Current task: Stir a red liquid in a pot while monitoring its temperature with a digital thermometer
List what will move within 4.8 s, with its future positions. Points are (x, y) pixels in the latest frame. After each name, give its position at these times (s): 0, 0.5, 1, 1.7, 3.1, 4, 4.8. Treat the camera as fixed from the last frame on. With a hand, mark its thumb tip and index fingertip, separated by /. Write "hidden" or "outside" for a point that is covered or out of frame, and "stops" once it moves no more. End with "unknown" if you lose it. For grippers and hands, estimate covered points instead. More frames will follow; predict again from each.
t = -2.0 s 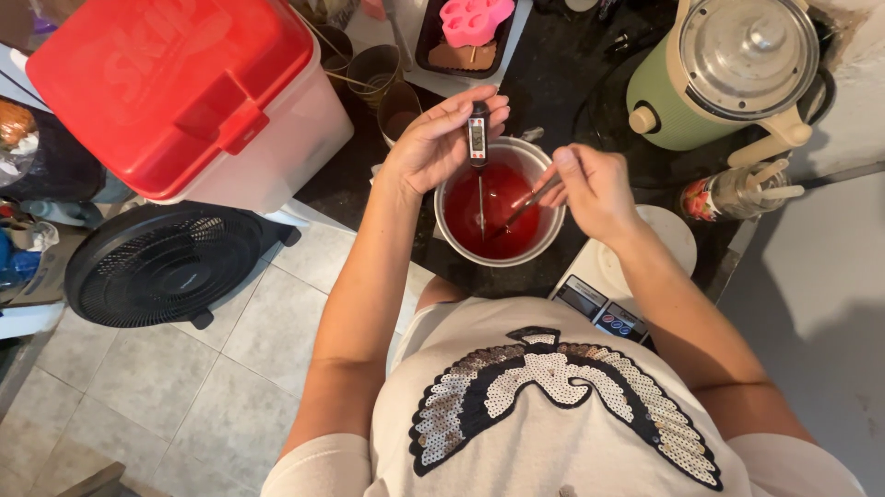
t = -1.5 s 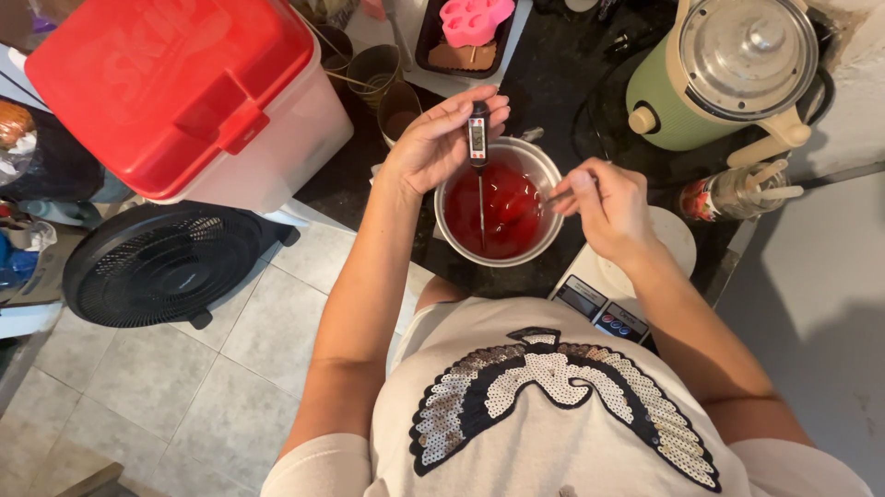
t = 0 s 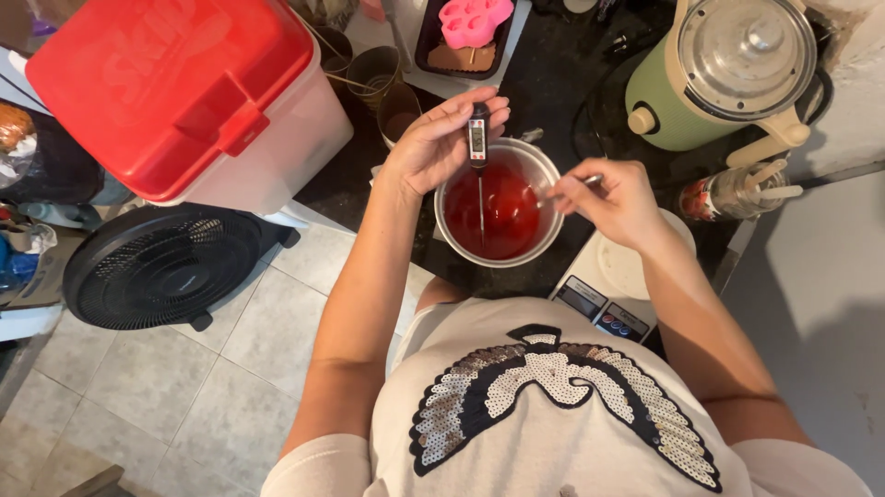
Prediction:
black digital probe thermometer: (478, 150) (479, 151) (480, 151) (478, 150) (481, 154) (526, 185) (525, 243)
metal table knife: (553, 195) (542, 169) (550, 177) (547, 172) (522, 206) (508, 188) (508, 240)
left hand: (472, 112)/(493, 90) (472, 111)/(493, 91) (474, 114)/(494, 90) (473, 113)/(494, 90) (483, 120)/(503, 100) (347, 169)/(353, 174) (347, 171)/(353, 185)
right hand: (559, 188)/(554, 190) (550, 156)/(547, 159) (556, 159)/(555, 170) (554, 155)/(551, 161) (523, 183)/(519, 165) (514, 194)/(525, 201) (530, 258)/(529, 235)

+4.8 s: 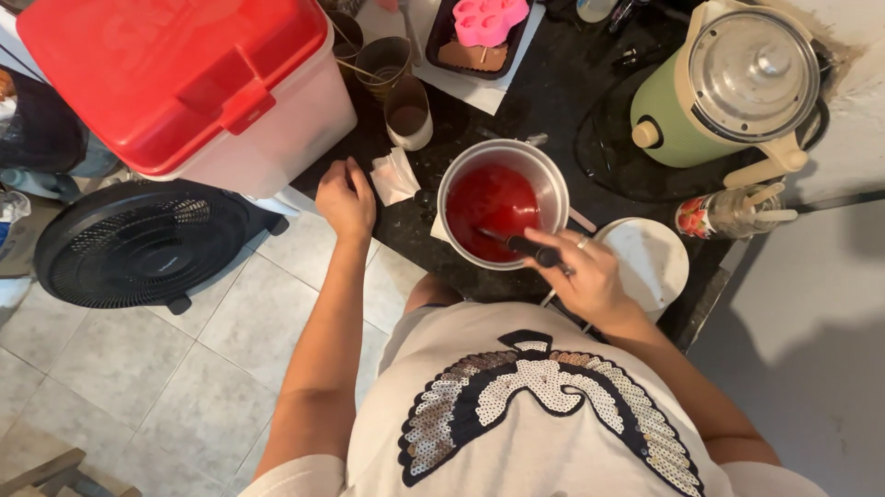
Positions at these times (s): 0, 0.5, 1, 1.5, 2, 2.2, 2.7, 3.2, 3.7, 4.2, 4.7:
black digital probe thermometer: (526, 246) (525, 242) (577, 216) (569, 219) (528, 179) (518, 164) (497, 154) (488, 149) (489, 153) (483, 137) (489, 140)
metal table knife: (509, 242) (510, 232) (547, 193) (544, 194) (526, 207) (514, 202) (554, 208) (521, 197) (561, 197) (555, 182) (542, 219)
left hand: (349, 160)/(353, 175) (349, 160)/(354, 175) (348, 161)/(353, 176) (349, 161)/(353, 175) (386, 140)/(400, 149) (519, 151)/(540, 118) (499, 117)/(514, 106) (486, 107)/(506, 94) (490, 114)/(509, 99) (471, 96)/(489, 82) (487, 94)/(509, 86)
right hand: (530, 262)/(531, 239) (530, 256)/(530, 235) (578, 227)/(582, 207) (575, 227)/(574, 208) (525, 183)/(529, 175) (520, 176)/(520, 169) (560, 177)/(566, 177) (532, 185)/(529, 187) (551, 201)/(549, 196) (567, 180)/(563, 178) (553, 194)/(548, 193)

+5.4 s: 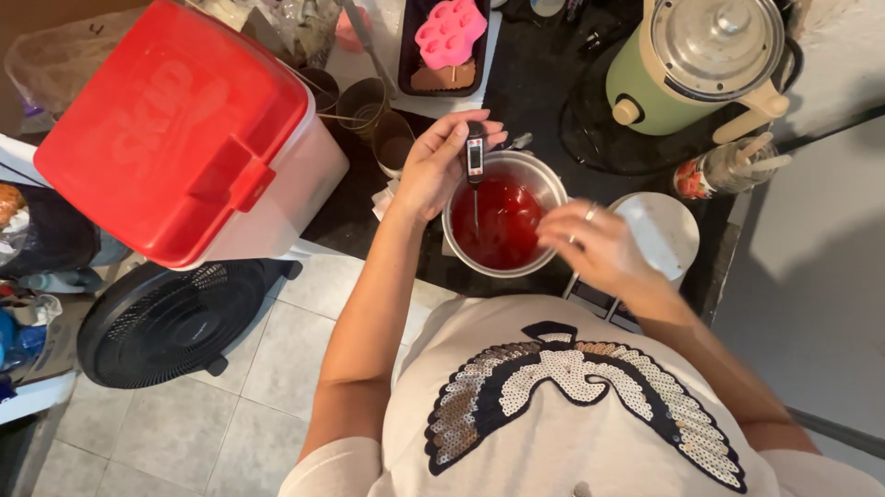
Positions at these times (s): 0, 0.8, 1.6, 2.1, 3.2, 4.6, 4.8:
metal table knife: (536, 237) (533, 257) (541, 207) (536, 252) (533, 258) (520, 250) (549, 206)
right hand: (541, 237)/(539, 234) (537, 259)/(537, 262) (560, 213)/(557, 209) (554, 256)/(553, 255) (549, 258)/(547, 259) (540, 257)/(538, 256) (566, 216)/(563, 211)

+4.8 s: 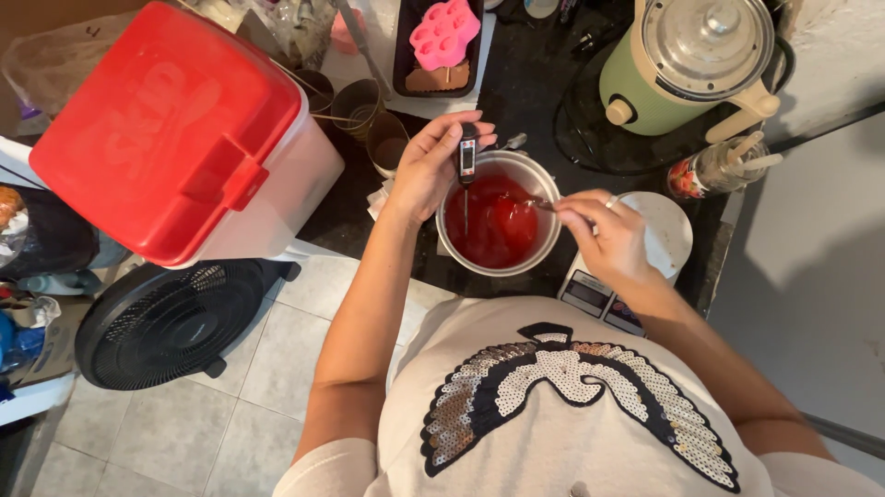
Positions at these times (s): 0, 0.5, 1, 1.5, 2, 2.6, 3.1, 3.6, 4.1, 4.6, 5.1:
metal table knife: (542, 204) (532, 243) (515, 252) (543, 224) (547, 206) (546, 224) (517, 257) (524, 247) (544, 218) (549, 215) (522, 255)
right hand: (558, 214)/(556, 210) (541, 251)/(538, 250) (528, 268)/(525, 265) (550, 240)/(546, 238) (565, 224)/(562, 219) (553, 237)/(550, 234) (533, 268)/(530, 266) (536, 261)/(532, 260) (554, 234)/(552, 231) (563, 229)/(560, 226) (539, 264)/(535, 263)

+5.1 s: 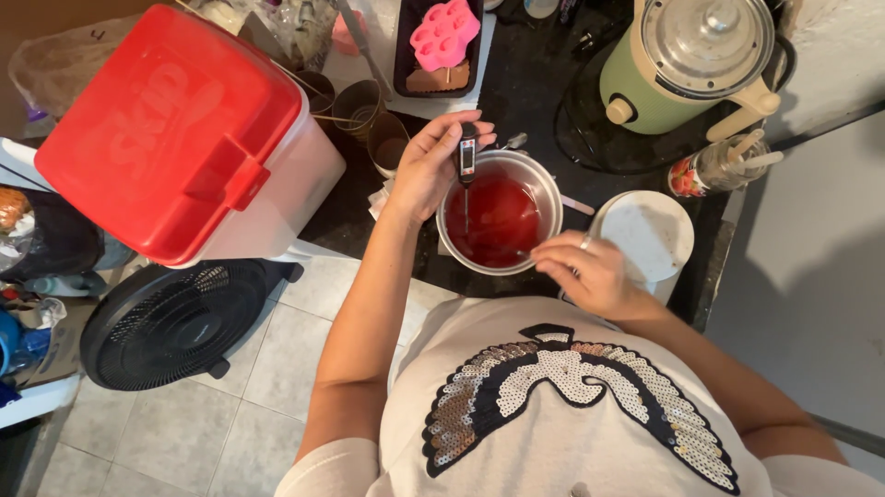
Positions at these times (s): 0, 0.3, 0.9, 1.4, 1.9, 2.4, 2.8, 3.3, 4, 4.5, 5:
metal table knife: (521, 254) (543, 209) (545, 206) (537, 227) (521, 254) (524, 203) (540, 190) (536, 241) (526, 203) (522, 192) (522, 192)
right hand: (538, 262)/(535, 262) (554, 225)/(552, 222) (556, 221)/(553, 219) (554, 236)/(553, 235) (537, 263)/(534, 262) (530, 208)/(527, 209) (558, 177)/(555, 183) (548, 225)/(547, 234) (550, 169)/(555, 169) (493, 57)/(492, 43) (477, 69)/(485, 32)

